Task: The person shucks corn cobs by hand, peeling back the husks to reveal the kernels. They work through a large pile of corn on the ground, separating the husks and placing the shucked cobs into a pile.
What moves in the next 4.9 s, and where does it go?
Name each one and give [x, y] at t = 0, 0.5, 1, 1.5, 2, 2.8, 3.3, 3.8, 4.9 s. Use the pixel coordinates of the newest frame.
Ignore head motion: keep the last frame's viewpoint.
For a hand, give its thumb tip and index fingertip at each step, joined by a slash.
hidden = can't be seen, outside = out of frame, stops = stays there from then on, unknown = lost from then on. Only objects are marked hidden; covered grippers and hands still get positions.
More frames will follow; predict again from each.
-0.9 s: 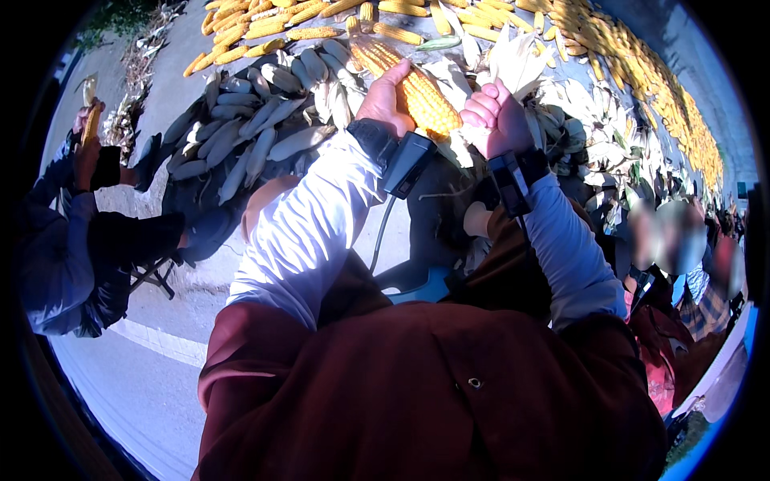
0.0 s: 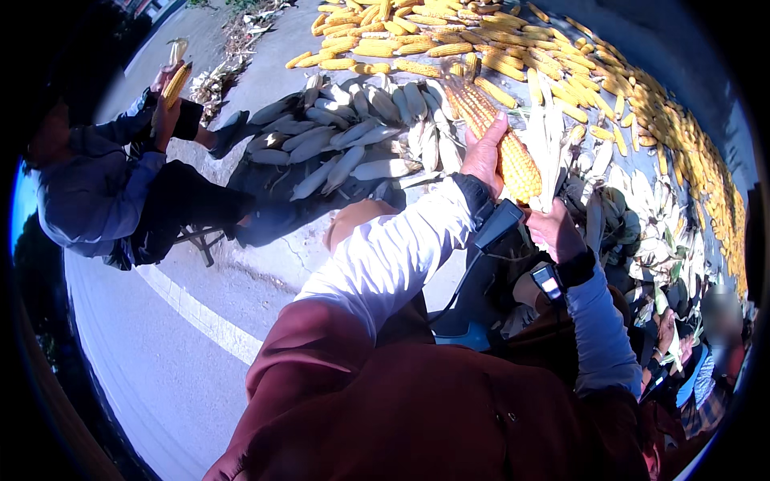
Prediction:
yellow corn cob: [499, 144] [491, 130] [460, 139] [444, 143] [430, 135] [445, 165] [468, 167] [512, 177] [531, 204]
bunch of pale corn husks: [547, 147] [533, 153] [500, 155] [487, 155] [481, 147] [495, 171] [502, 156] [558, 158] [631, 160]
left hand: [503, 119]/[496, 118] [508, 130]/[501, 133] [473, 133]/[476, 139] [456, 138]/[460, 141] [446, 130]/[447, 132] [444, 157]/[461, 160] [461, 145]/[495, 157] [502, 195]/[489, 140] [530, 236]/[528, 207]
right hand: [519, 213]/[516, 203] [512, 209]/[507, 192] [482, 213]/[481, 200] [474, 216]/[475, 209] [471, 209]/[480, 200] [481, 235]/[482, 223] [490, 222]/[501, 216] [540, 213]/[536, 207] [599, 172]/[572, 176]

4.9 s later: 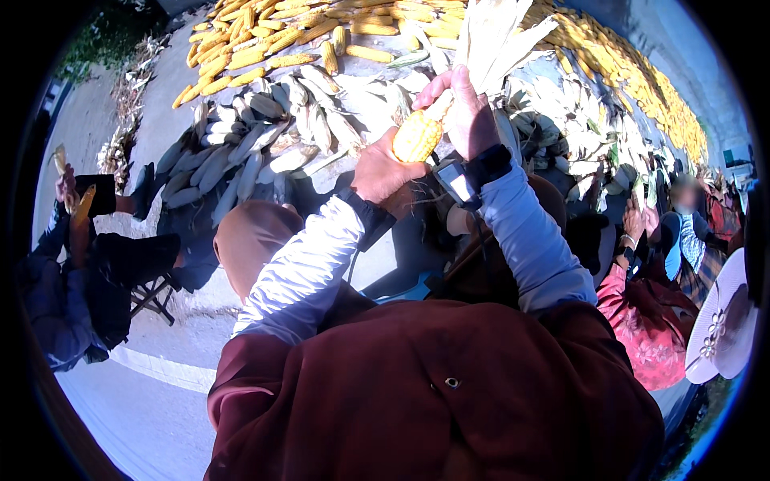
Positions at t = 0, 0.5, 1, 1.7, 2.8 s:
yellow corn cob: [415, 137] [421, 144] [424, 154] [423, 167] [375, 142]
bunch of pale corn husks: [491, 51] [460, 45] [453, 63] [466, 57] [502, 53]
left hand: [424, 168]/[414, 141] [432, 170]/[413, 139] [434, 176]/[415, 149] [448, 187]/[436, 150] [406, 148]/[372, 116]
right hand: [459, 75]/[433, 91] [439, 86]/[420, 100] [435, 96]/[416, 98] [453, 65]/[437, 94] [479, 45]/[477, 65]

